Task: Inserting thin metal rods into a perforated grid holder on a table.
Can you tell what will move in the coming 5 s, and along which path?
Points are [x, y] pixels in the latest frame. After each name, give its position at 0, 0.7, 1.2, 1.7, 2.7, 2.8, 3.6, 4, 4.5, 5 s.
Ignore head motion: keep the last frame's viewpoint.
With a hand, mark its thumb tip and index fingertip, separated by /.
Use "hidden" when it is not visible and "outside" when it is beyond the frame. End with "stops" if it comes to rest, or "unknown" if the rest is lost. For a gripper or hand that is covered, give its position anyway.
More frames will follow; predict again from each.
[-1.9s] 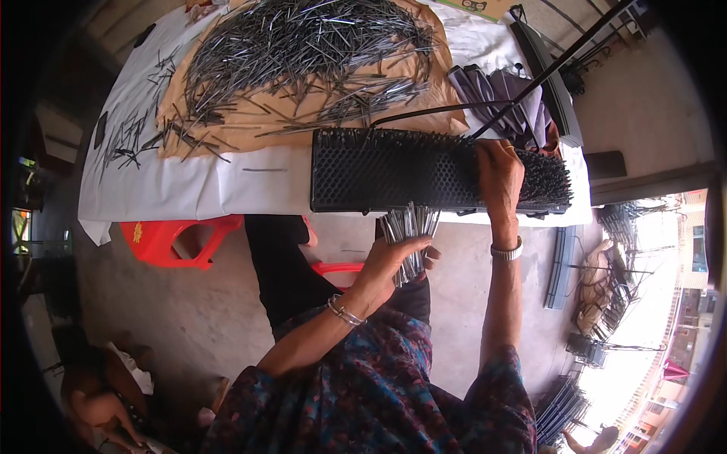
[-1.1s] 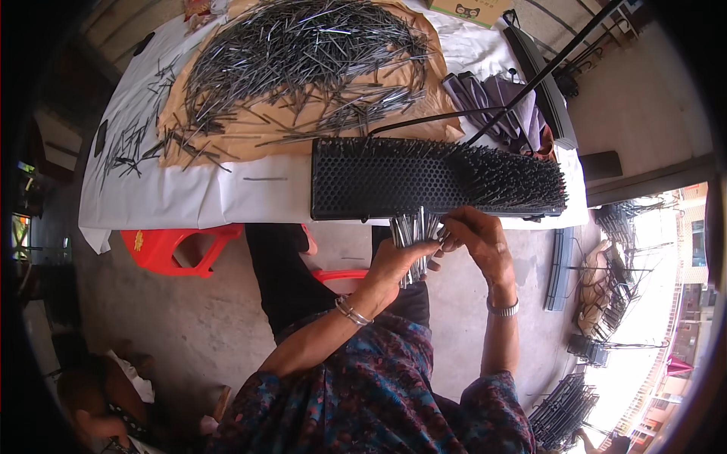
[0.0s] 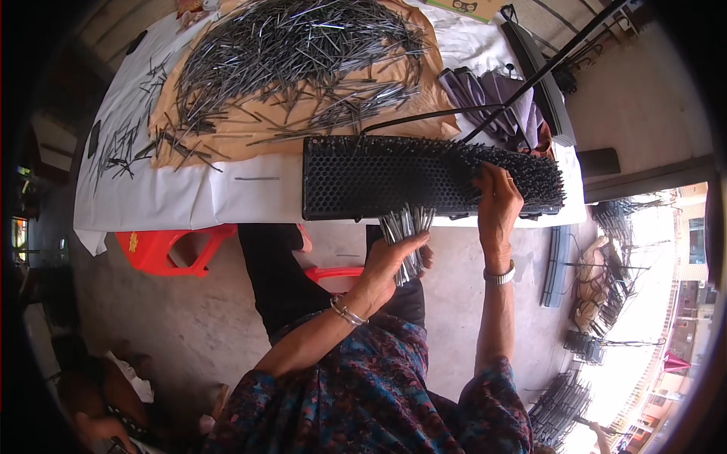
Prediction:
left hand: [424, 234]/[427, 238] [430, 237]/[430, 238] [420, 225]/[424, 226] [425, 226]/[428, 225] [423, 230]/[428, 232] [425, 231]/[429, 232] [432, 231]/[437, 230] [433, 236]/[436, 231] [426, 222]/[429, 222] [430, 230]/[432, 231]
right hand: [485, 172]/[484, 164] [443, 223]/[439, 218] [491, 191]/[489, 189] [483, 162]/[482, 159] [471, 157]/[472, 153] [470, 154]/[471, 150] [439, 216]/[434, 212] [446, 218]/[441, 214] [489, 167]/[488, 162] [492, 169]/[489, 165]

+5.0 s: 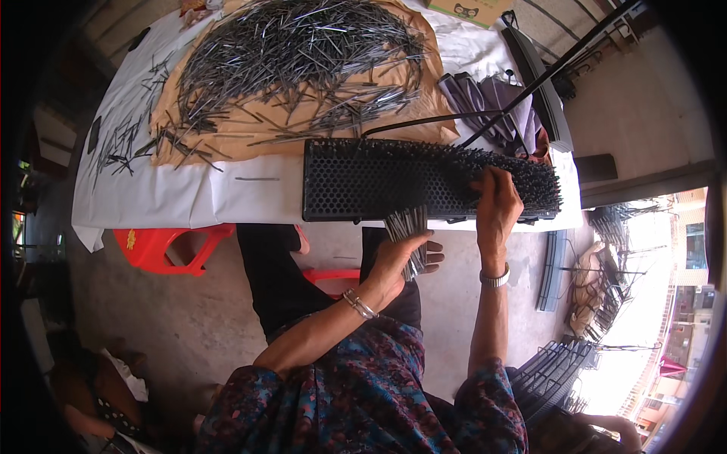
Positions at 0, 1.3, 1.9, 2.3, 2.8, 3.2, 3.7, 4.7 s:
bundle of thin metal rods: [409, 235] [411, 238] [411, 240] [415, 248] [418, 250] [418, 251] [411, 238] [413, 240]
left hand: [428, 232]/[430, 234] [427, 234]/[429, 238] [431, 237]/[435, 239] [438, 251]/[440, 246] [440, 255]/[439, 248] [439, 256]/[438, 254] [432, 231]/[436, 234] [430, 236]/[432, 241]
right hand: [490, 173]/[487, 169] [470, 171]/[472, 163] [441, 222]/[441, 211] [448, 235]/[444, 234] [451, 235]/[448, 233] [451, 237]/[447, 236] [502, 197]/[502, 194] [478, 182]/[479, 178]

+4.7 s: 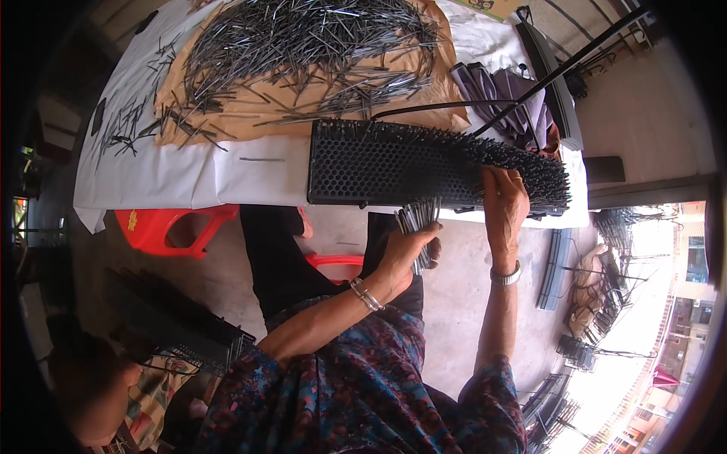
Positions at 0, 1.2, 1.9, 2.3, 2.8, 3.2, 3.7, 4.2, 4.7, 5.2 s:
bundle of thin metal rods: [419, 228] [429, 242] [414, 215] [415, 215] [417, 219] [416, 220] [414, 222] [412, 221] [416, 223] [406, 216]
left hand: [437, 224]/[439, 230] [448, 241]/[450, 248] [433, 209]/[436, 214] [432, 214]/[436, 215] [432, 218]/[438, 220] [433, 219]/[436, 220] [433, 220]/[436, 221] [429, 215]/[433, 220] [431, 221]/[435, 223] [426, 210]/[431, 213]
right hand: [488, 173]/[489, 168] [464, 227]/[460, 225] [492, 156]/[489, 151] [489, 152]/[487, 150] [476, 141]/[475, 140] [472, 141]/[471, 142] [467, 140]/[469, 139] [467, 151]/[473, 139] [452, 198]/[446, 197] [496, 176]/[492, 171]

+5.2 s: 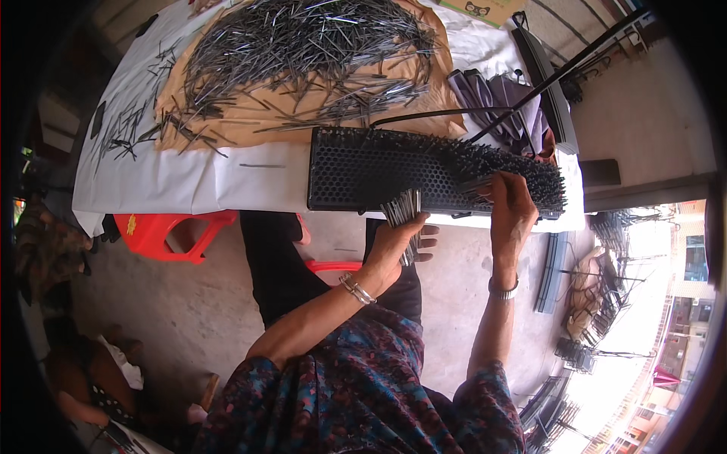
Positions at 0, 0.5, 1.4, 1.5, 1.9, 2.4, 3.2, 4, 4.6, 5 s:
bundle of thin metal rods: [404, 221] [410, 225] [410, 228] [411, 228] [414, 229] [419, 234] [423, 238] [412, 221] [417, 226] [415, 230]
left hand: [424, 215]/[429, 219] [423, 221]/[429, 222] [429, 224]/[429, 231] [428, 225]/[430, 231] [431, 225]/[433, 229] [440, 233]/[443, 235] [440, 241]/[441, 240] [436, 216]/[438, 218] [435, 223]/[437, 224] [431, 225]/[436, 227]
right hand: [492, 181]/[488, 176] [491, 170]/[490, 167] [482, 166]/[481, 162] [474, 170]/[472, 165] [475, 172]/[479, 162] [446, 221]/[448, 222] [456, 227]/[453, 224] [491, 211]/[487, 210] [501, 188]/[500, 186] [498, 182]/[497, 180]

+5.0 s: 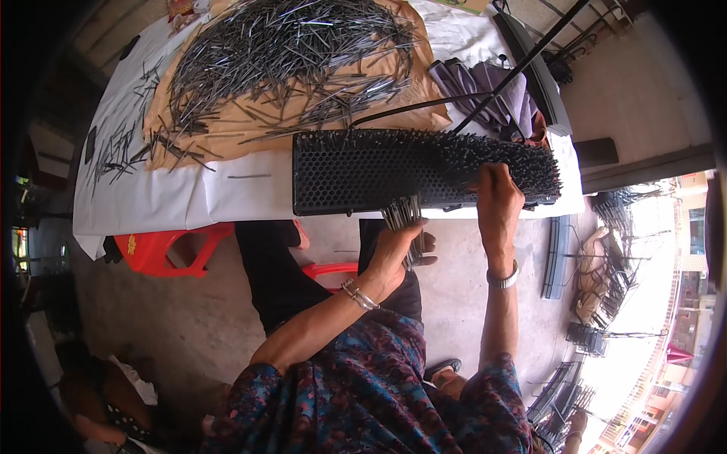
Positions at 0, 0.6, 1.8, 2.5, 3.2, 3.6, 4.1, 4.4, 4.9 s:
bundle of thin metal rods: [406, 227] [404, 231] [413, 240] [421, 242] [409, 230] [413, 231] [411, 235] [413, 242] [406, 226]
left hand: [421, 221]/[427, 222] [423, 226]/[428, 230] [435, 236]/[437, 240] [443, 242]/[443, 241] [425, 226]/[428, 229] [431, 227]/[435, 231] [431, 232]/[435, 236] [435, 239]/[436, 242] [424, 219]/[428, 222]
right hand: [487, 170]/[485, 169] [482, 166]/[480, 163] [453, 212]/[452, 203] [460, 225]/[454, 227] [490, 189]/[489, 184] [478, 186]/[478, 180] [473, 194]/[480, 176] [447, 221]/[445, 218] [496, 194]/[495, 191]

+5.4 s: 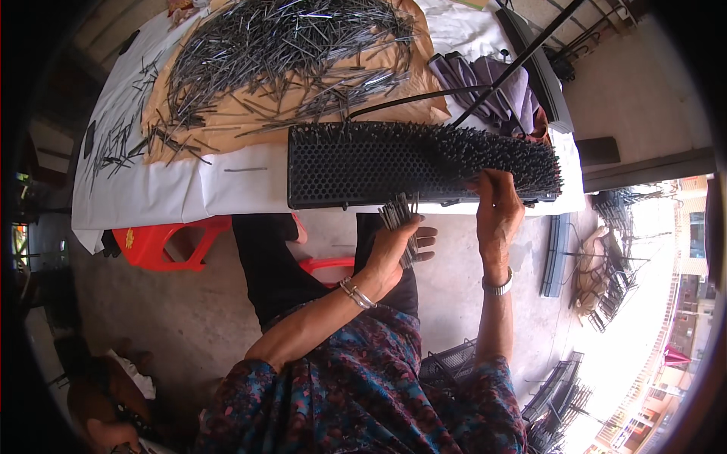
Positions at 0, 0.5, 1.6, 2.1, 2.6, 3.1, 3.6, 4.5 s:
bundle of thin metal rods: [402, 225] [404, 228] [414, 237] [401, 220] [404, 223] [412, 235] [407, 235] [398, 217]
left hand: [417, 216]/[422, 220] [422, 219]/[424, 225] [437, 234]/[437, 240] [417, 208]/[422, 211] [422, 218]/[425, 223] [432, 229]/[437, 229] [431, 233]/[436, 230] [414, 211]/[423, 212]
right hand: [485, 177]/[485, 173] [482, 174]/[480, 171] [452, 219]/[448, 217] [489, 179]/[491, 174] [477, 182]/[477, 170] [439, 211]/[435, 207] [440, 211]/[435, 206] [477, 158]/[474, 152]

